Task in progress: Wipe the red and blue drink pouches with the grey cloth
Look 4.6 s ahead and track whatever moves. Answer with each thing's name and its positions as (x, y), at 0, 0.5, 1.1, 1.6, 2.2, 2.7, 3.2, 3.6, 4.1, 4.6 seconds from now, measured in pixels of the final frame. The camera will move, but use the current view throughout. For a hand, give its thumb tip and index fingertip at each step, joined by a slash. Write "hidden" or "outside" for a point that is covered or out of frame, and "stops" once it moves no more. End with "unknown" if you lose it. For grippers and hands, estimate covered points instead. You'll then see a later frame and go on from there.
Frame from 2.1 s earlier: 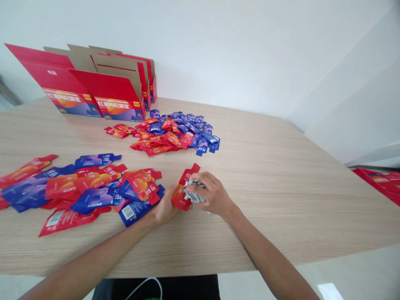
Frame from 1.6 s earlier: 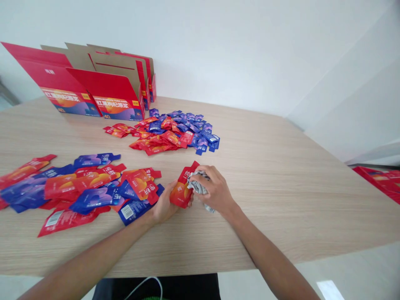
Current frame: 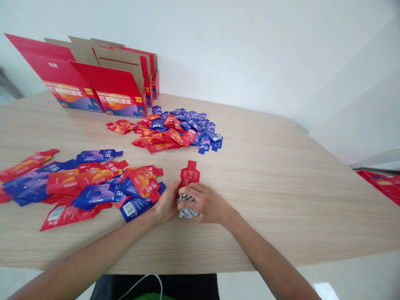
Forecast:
grey striped cloth: (188, 207) (204, 182) (195, 191) (195, 195) (210, 180) (214, 177) (211, 180) (211, 178) (219, 173) (221, 172)
red drink pouch: (189, 182) (190, 192) (188, 191) (187, 191) (190, 191) (137, 154) (126, 170) (117, 177) stops
left hand: (185, 179)/(194, 184) (187, 182)/(197, 182) (185, 181)/(195, 183) (183, 181)/(195, 184) (186, 181)/(200, 188) (142, 164)/(137, 134) (129, 177)/(134, 165) (141, 162)/(144, 154) (203, 161)/(205, 155) (207, 156)/(212, 156)
right hand: (186, 209)/(180, 206) (200, 180)/(194, 176) (193, 193)/(186, 188) (193, 198)/(187, 194) (206, 176)/(202, 171) (213, 172)/(209, 165) (206, 175)/(204, 168) (207, 174)/(204, 168) (217, 168)/(214, 161) (220, 166)/(217, 159)

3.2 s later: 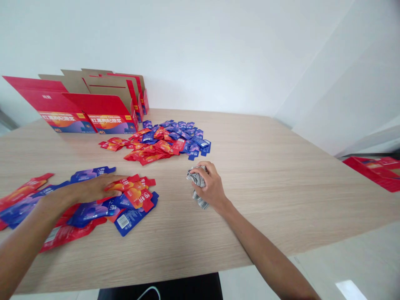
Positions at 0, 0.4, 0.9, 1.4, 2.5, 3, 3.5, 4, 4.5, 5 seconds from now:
grey striped cloth: (198, 183) (198, 182) (205, 177) (207, 175) (204, 182) (187, 201) (188, 196) (184, 204) (192, 189) (183, 211)
red drink pouch: (119, 185) (110, 192) stops
blue drink pouch: (194, 150) (194, 150) (194, 150) (197, 153) hidden (175, 194) (179, 200) (177, 197) (180, 201) (178, 193)
left hand: (122, 191)/(127, 179) (133, 175)/(137, 168) (193, 167)/(195, 161) (197, 162)/(202, 161) unknown
right hand: (194, 179)/(190, 174) (194, 179)/(190, 173) (203, 172)/(199, 166) (206, 169)/(202, 164) (201, 176)/(198, 170) (179, 203)/(175, 198) (182, 196)/(178, 191) (179, 208)/(174, 204) (187, 188)/(182, 184) (178, 216)/(174, 211)

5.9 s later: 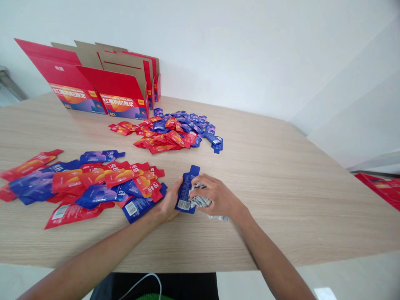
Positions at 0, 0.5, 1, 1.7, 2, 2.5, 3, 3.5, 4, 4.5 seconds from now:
grey striped cloth: (201, 198) (214, 180) (214, 180) (202, 185) (190, 206) (204, 183) (197, 192) (191, 205) (202, 186) (200, 190)
blue drink pouch: (187, 192) (189, 192) (191, 188) (190, 193) (190, 182) (190, 195) (189, 194) (190, 185) (187, 192) (185, 188)
left hand: (184, 178)/(195, 185) (182, 177)/(200, 179) (191, 184)/(197, 181) (188, 181)/(196, 184) (185, 179)/(192, 188) (189, 182)/(198, 183) (188, 181)/(195, 184) (187, 181)/(192, 188) (185, 179)/(195, 181) (183, 177)/(194, 180)
right hand: (194, 203)/(191, 198) (212, 175)/(207, 170) (213, 174)/(209, 169) (198, 187)/(194, 184) (188, 207)/(183, 205) (199, 184)/(195, 180) (192, 193)/(187, 189) (188, 207)/(183, 204) (196, 189)/(192, 184) (195, 191)/(191, 188)

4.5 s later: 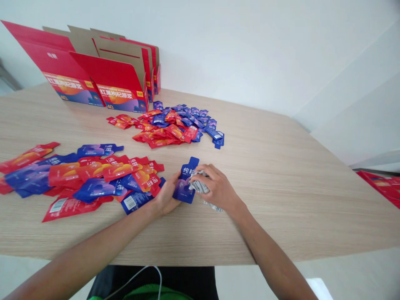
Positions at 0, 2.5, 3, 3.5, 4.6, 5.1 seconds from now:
grey striped cloth: (200, 185) (214, 175) (212, 176) (212, 177) (209, 185) (196, 196)
blue drink pouch: (185, 183) (120, 157) stops
red drink pouch: hidden (146, 130) (144, 133) (161, 147) (187, 189) (186, 195)
left hand: (182, 172)/(194, 175) (157, 138)/(148, 137) (150, 134)/(141, 133) (162, 154)/(158, 143) (186, 171)/(197, 184) (185, 171)/(195, 183)
right hand: (195, 187)/(191, 183) (211, 170)/(207, 165) (210, 171)/(205, 165) (208, 171)/(204, 166) (204, 181)/(200, 177) (192, 198)/(187, 196)

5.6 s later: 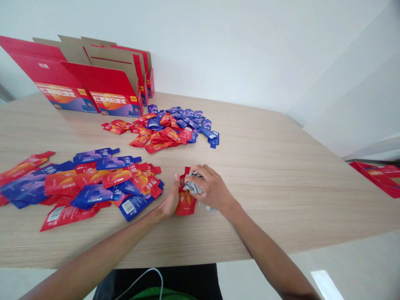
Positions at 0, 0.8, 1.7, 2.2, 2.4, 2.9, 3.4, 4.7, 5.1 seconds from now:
grey striped cloth: (194, 187) (195, 185) (197, 184) (191, 196) (197, 185) (193, 204) (209, 181) (187, 207) (198, 183)
red drink pouch: (184, 196) (186, 197) (186, 200) (183, 195) (185, 196) (181, 192) (177, 189) (179, 190) (185, 199)
right hand: (189, 190)/(184, 184) (189, 187)/(184, 182) (191, 184)/(186, 179) (186, 200)/(182, 196) (191, 186)/(186, 181) (186, 211)/(182, 207) (206, 173)/(201, 168) (181, 212)/(178, 210) (191, 183)/(186, 179)

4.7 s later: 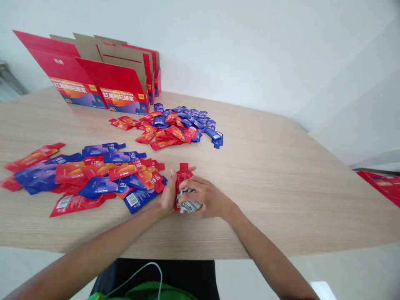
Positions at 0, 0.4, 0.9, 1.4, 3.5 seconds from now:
grey striped cloth: (189, 203) (201, 180) (188, 200) (192, 195) (202, 179)
red drink pouch: (182, 186) (188, 195) (181, 184) (181, 190) hidden
left hand: (177, 166)/(194, 170) (186, 168)/(200, 173) (177, 164)/(192, 165) (180, 167)/(196, 170) unknown
right hand: (183, 208)/(180, 205) (195, 180)/(190, 176) (183, 205)/(179, 202) (185, 199)/(182, 196) (197, 180)/(194, 174)

